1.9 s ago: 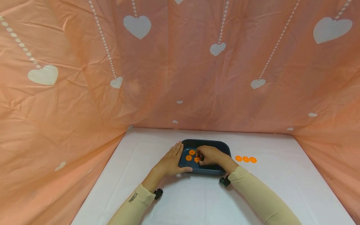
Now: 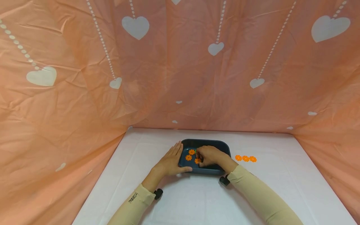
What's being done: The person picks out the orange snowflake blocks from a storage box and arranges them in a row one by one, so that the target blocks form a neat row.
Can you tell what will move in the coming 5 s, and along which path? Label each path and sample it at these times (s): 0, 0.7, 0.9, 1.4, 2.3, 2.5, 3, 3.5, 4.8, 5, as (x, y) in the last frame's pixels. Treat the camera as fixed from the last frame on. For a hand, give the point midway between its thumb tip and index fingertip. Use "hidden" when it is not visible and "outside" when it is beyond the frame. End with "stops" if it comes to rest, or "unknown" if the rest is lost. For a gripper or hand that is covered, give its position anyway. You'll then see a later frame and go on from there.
orange snowflake block: (197, 161) (197, 161) (198, 161) (201, 156) (226, 148) (233, 148) (250, 151) (258, 155) (260, 158) (260, 159)
right hand: (197, 162) (198, 162) (198, 162) (200, 157) (226, 150) (233, 151) (250, 153) (257, 159) (259, 158) (252, 154)

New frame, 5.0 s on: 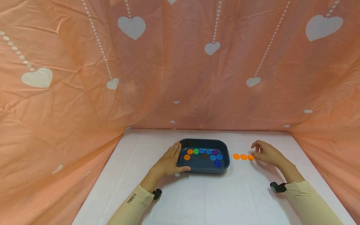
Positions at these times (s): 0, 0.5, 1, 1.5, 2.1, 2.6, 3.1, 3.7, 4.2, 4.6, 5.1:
orange snowflake block: (187, 157) (187, 157) (187, 157) (187, 157) (187, 157) (187, 157) (187, 157) (186, 158) (188, 155) (192, 151) (202, 149)
right hand: (250, 153) (231, 148) (212, 151) (198, 154) (188, 155) (186, 158) (185, 159) (185, 160) (187, 157) (191, 153) (201, 151)

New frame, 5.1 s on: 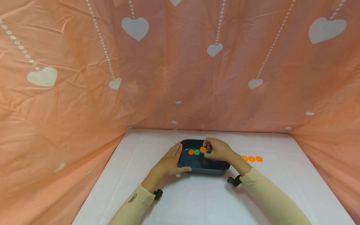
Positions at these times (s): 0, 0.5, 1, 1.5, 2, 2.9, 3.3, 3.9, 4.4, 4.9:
orange snowflake block: (203, 149) (217, 149) (232, 150) (248, 150) (259, 153) (267, 158) stops
right hand: (202, 152) (216, 151) (231, 152) (246, 152) (257, 156) (266, 161) (266, 161) (266, 161) (265, 160) (263, 156)

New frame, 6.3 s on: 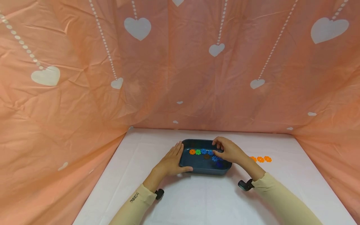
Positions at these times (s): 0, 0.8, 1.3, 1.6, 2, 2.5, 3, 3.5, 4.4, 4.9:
orange snowflake block: (192, 152) (192, 152) (192, 152) (192, 152) (191, 153) (190, 154) (191, 155) (196, 150) (221, 147) (238, 147)
right hand: (211, 150) (193, 153) (191, 153) (190, 153) (190, 154) (190, 155) (189, 155) (195, 152) (220, 148) (237, 149)

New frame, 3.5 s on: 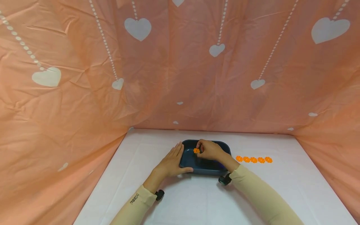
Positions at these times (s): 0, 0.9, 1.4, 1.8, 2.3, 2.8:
orange snowflake block: (196, 151) (222, 147) (238, 148) (254, 151) (268, 156) (276, 159)
right hand: (195, 153) (221, 149) (237, 150) (252, 154) (266, 158) (275, 160)

